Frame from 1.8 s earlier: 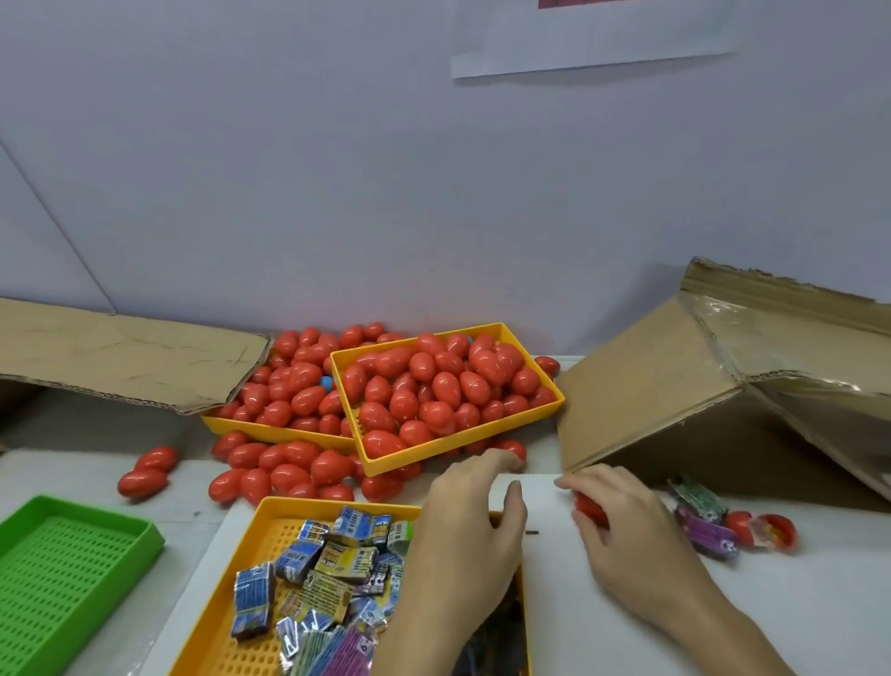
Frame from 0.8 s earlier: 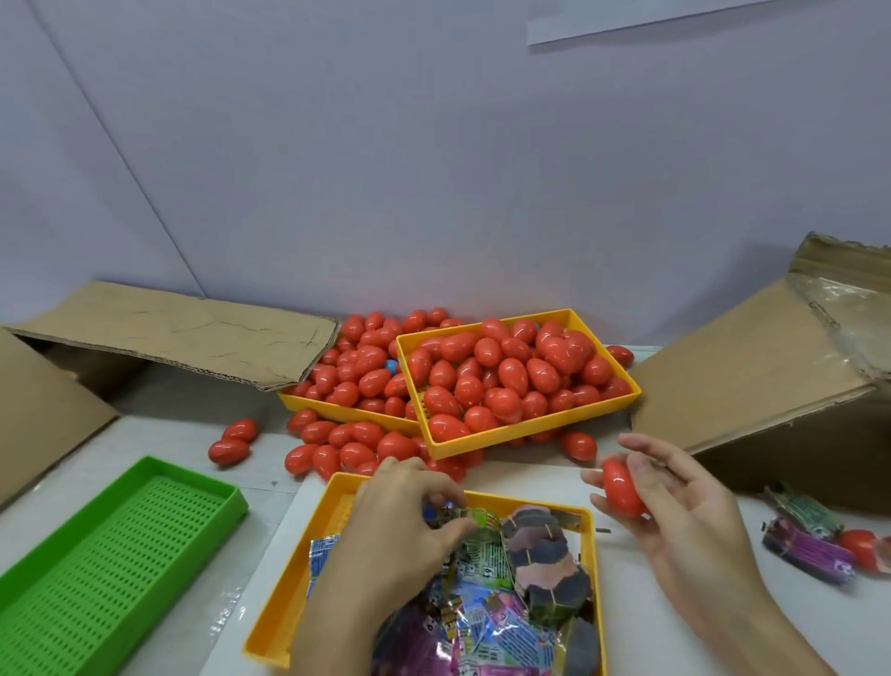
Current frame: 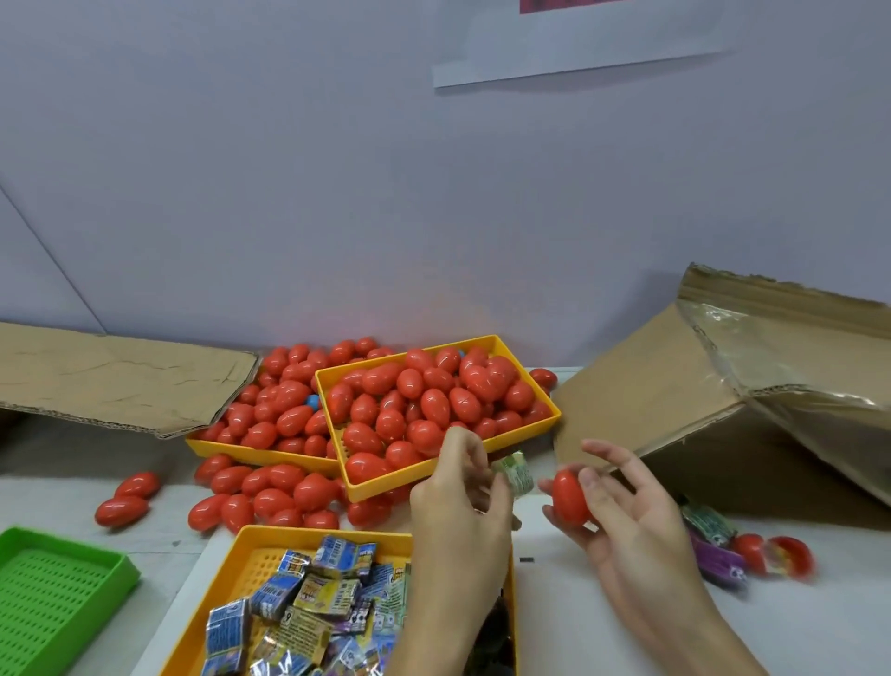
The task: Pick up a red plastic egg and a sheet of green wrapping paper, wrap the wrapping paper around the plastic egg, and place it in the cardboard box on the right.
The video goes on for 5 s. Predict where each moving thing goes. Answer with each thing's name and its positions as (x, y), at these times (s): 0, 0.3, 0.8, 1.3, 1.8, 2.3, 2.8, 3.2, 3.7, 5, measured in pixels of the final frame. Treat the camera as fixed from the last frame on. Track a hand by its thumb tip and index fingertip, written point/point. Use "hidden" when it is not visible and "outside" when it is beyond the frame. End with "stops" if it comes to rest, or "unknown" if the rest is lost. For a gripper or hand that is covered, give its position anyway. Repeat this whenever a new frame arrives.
red plastic egg: (571, 496) (572, 489) (547, 485) (527, 494) (549, 520) (529, 494) (526, 476) (531, 491) (532, 497) (544, 470)
green wrapping paper: (512, 474) (503, 475) (509, 475) (507, 452) (549, 461) (589, 466) (573, 477) (568, 486) (559, 494) (551, 465)
left hand: (499, 470)/(498, 470) (476, 479)/(499, 490) (535, 494)/(541, 469) (556, 505)/(541, 440) (574, 547)/(578, 458) (556, 522)/(527, 468) (536, 504)/(541, 459) (547, 504)/(536, 455) (545, 515)/(533, 457) (554, 483)/(551, 461)
right hand: (580, 477)/(577, 445) (588, 465)/(578, 451) (556, 479)/(554, 447) (538, 500)/(546, 457) (555, 481)/(536, 458) (596, 466)/(575, 465) (583, 481)/(565, 468) (572, 491)/(554, 485) (560, 502)/(559, 466) (558, 492)/(548, 457)

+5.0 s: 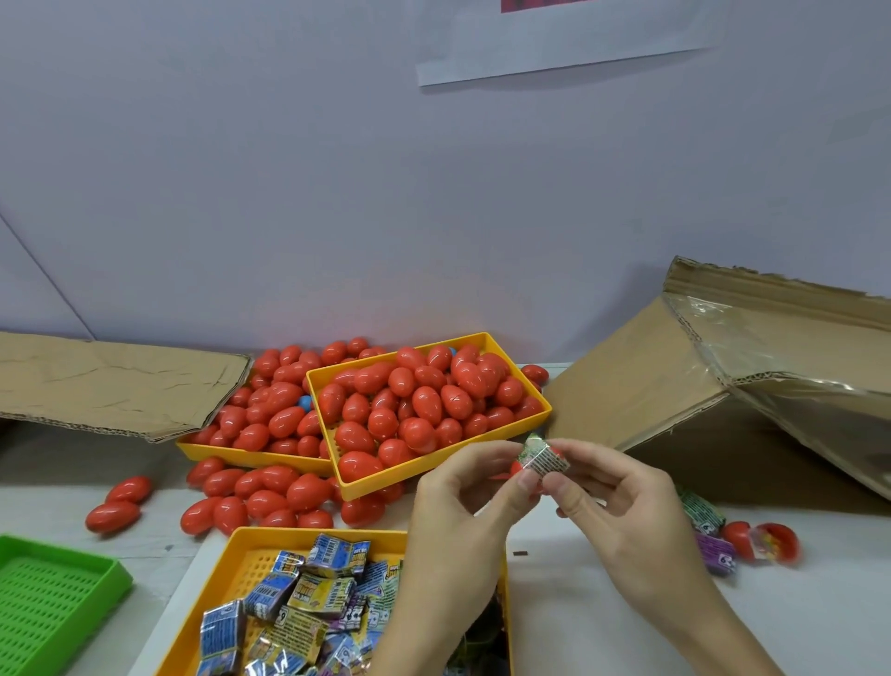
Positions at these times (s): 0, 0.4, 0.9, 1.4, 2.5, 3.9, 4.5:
red plastic egg: (533, 463) (543, 454) (535, 453) (529, 450) (534, 447) (523, 440) (740, 293)
green wrapping paper: (540, 457) (539, 454) (531, 456) (524, 455) (532, 456) (524, 435) hidden
left hand: (543, 475)/(540, 454) (540, 473)/(538, 449) (529, 471)/(534, 444) (533, 464)/(533, 440) (519, 460)/(524, 443) (521, 468)/(517, 435) (535, 462)/(513, 422)
right hand: (547, 484)/(537, 449) (542, 477)/(535, 436) (535, 480)/(521, 448) (541, 475)/(529, 441) (544, 469)/(529, 443) (533, 457)/(506, 445) (744, 276)/(665, 293)

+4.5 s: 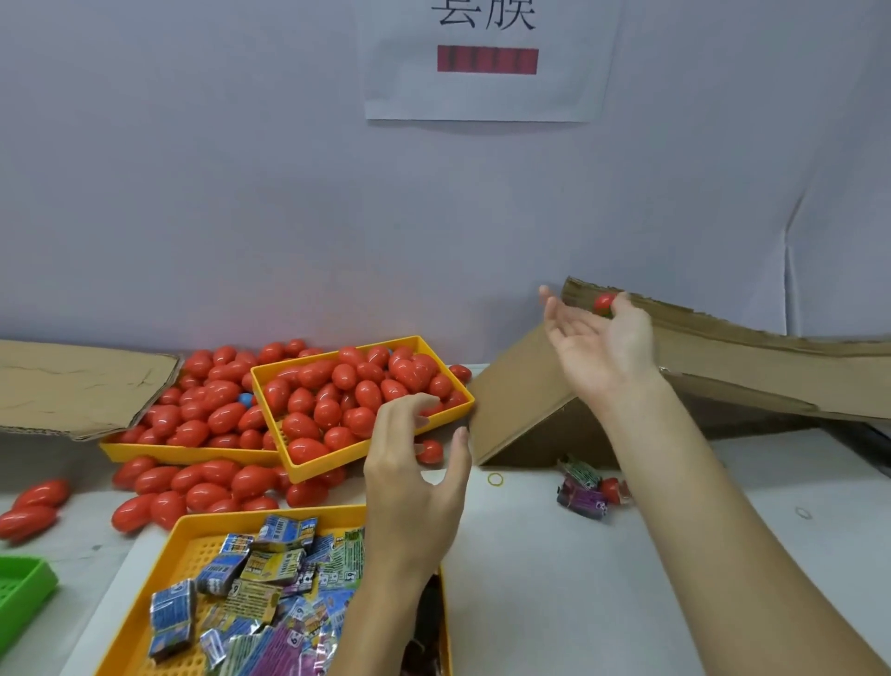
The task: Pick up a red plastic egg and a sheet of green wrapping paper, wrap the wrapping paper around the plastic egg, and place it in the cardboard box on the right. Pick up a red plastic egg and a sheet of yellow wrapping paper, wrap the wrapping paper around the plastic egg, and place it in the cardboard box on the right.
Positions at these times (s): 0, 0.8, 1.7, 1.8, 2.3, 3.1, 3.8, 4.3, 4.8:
red plastic egg: (429, 452) (429, 452) (429, 452) (429, 452) (429, 452) (458, 455) (460, 455) (459, 467) (461, 479)
yellow wrapping paper: hidden hidden hidden hidden hidden hidden hidden (395, 460) (388, 479)
left hand: (463, 427)/(446, 397) (410, 446)/(418, 440) (427, 493)/(421, 490) (421, 487)/(422, 490) (411, 469)/(412, 470) (357, 457)/(354, 489) (417, 470)/(431, 463) (384, 433)/(403, 447) (382, 448)/(398, 472)
right hand: (607, 291)/(558, 303) (473, 477)/(460, 475) (467, 482)/(454, 481) (467, 480)/(455, 481) (457, 466)/(445, 454) (466, 461)/(465, 439) (470, 463)/(464, 442) stops

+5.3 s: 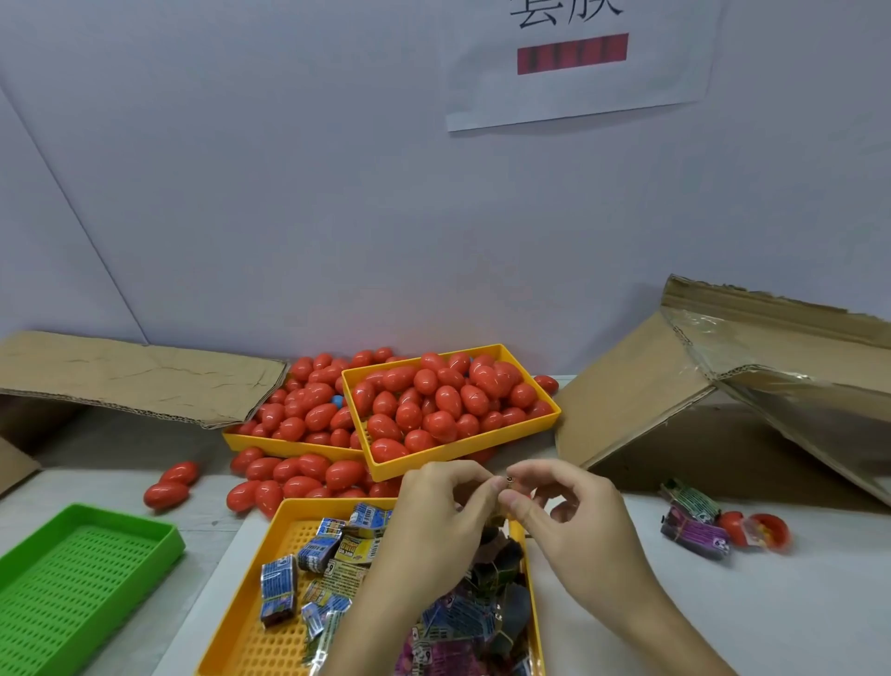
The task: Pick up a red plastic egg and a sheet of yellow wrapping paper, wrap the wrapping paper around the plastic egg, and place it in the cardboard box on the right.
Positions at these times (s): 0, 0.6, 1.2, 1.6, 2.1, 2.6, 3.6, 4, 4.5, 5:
yellow wrapping paper: (503, 484) (542, 483) (536, 494) (525, 486) (533, 476) (540, 478) (523, 468) (525, 466) (524, 468) (541, 464)
left hand: (503, 469)/(518, 492) (461, 509)/(458, 508) (415, 500)/(434, 498) (558, 501)/(545, 493) (550, 488)/(534, 477) (531, 473)/(530, 466) (520, 458)/(507, 461) (519, 455)/(512, 465) (516, 459)/(512, 469) (528, 457)/(525, 456)
right hand: (500, 490)/(503, 478) (541, 474)/(538, 475) (532, 484)/(530, 488) (531, 487)/(524, 488) (539, 480)/(538, 473) (538, 477)/(539, 469) (541, 470)/(552, 464) (533, 474)/(523, 467) (533, 486)/(528, 469) (545, 473)/(540, 466)

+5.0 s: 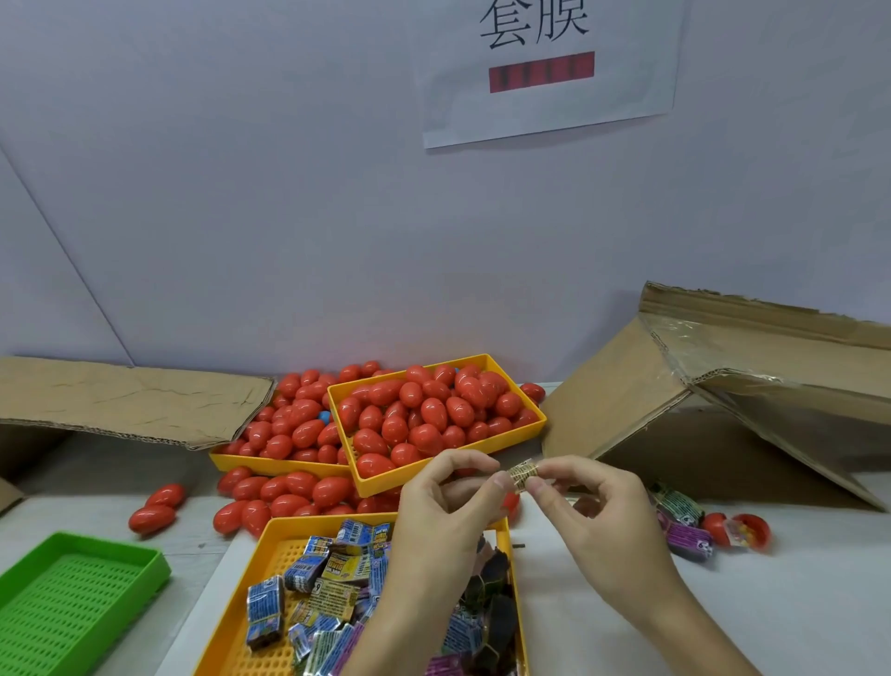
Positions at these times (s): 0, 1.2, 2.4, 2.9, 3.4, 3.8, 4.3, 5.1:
red plastic egg: (511, 506) (493, 459) (505, 488) (512, 499) (515, 502) (516, 507) stops
yellow wrapping paper: (522, 474) (558, 452) (531, 475) (532, 479) (531, 484) (531, 490) (535, 491) (536, 497)
left hand: (509, 468)/(505, 467) (489, 462)/(501, 443) (518, 489)/(514, 478) (524, 498)/(512, 486) (532, 505)/(513, 489) (536, 511)/(514, 494) (533, 510)/(514, 490) (537, 515)/(521, 488)
right hand: (527, 483)/(522, 476) (575, 449)/(562, 452) (549, 479)/(535, 472) (547, 487)/(535, 470) (547, 492)/(534, 474) (547, 493)/(533, 477) (554, 492)/(537, 482) (548, 499)/(532, 478)

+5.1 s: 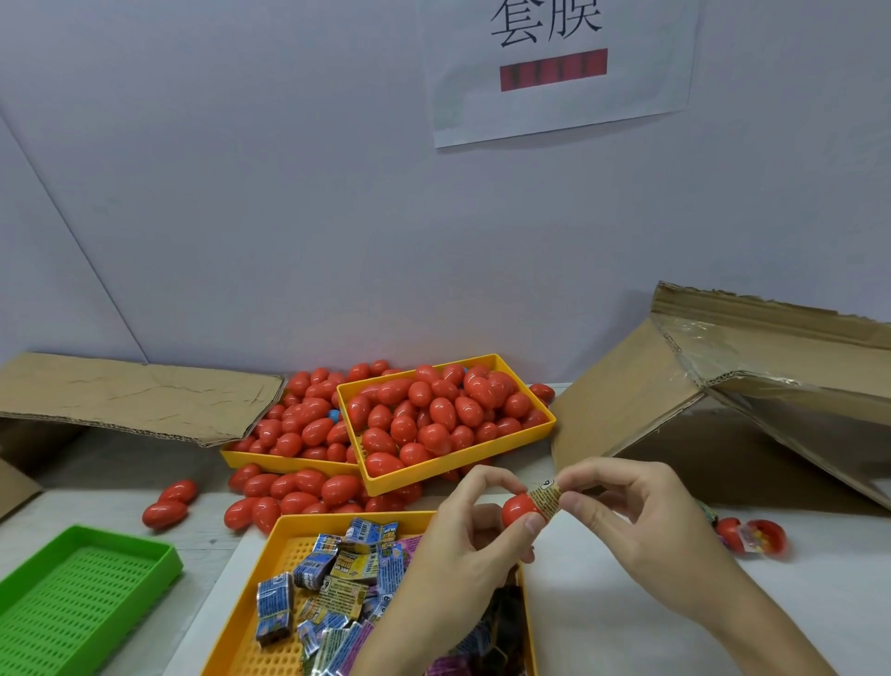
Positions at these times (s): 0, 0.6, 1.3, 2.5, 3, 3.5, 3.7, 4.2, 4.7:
red plastic egg: (522, 512) (520, 513) (521, 509) (522, 487) (530, 506) (538, 518) (536, 502) (548, 493) (550, 495)
yellow wrapping paper: (546, 499) (545, 498) (540, 498) (533, 479) (541, 504) (547, 515) (545, 499) (555, 488) (555, 493)
left hand: (546, 517)/(530, 490) (545, 519)/(527, 487) (544, 505)/(534, 489) (536, 494)/(520, 473) (539, 513)/(511, 490) (552, 522)/(516, 498) (528, 506)/(510, 496) (543, 507)/(538, 481) (535, 509)/(531, 486)
right hand: (558, 501)/(541, 480) (564, 502)/(540, 481) (555, 510)/(534, 492) (547, 502)/(534, 454) (540, 521)/(527, 475) (535, 527)/(519, 497) (538, 520)/(520, 483) (550, 510)/(532, 473) (551, 512)/(532, 476)

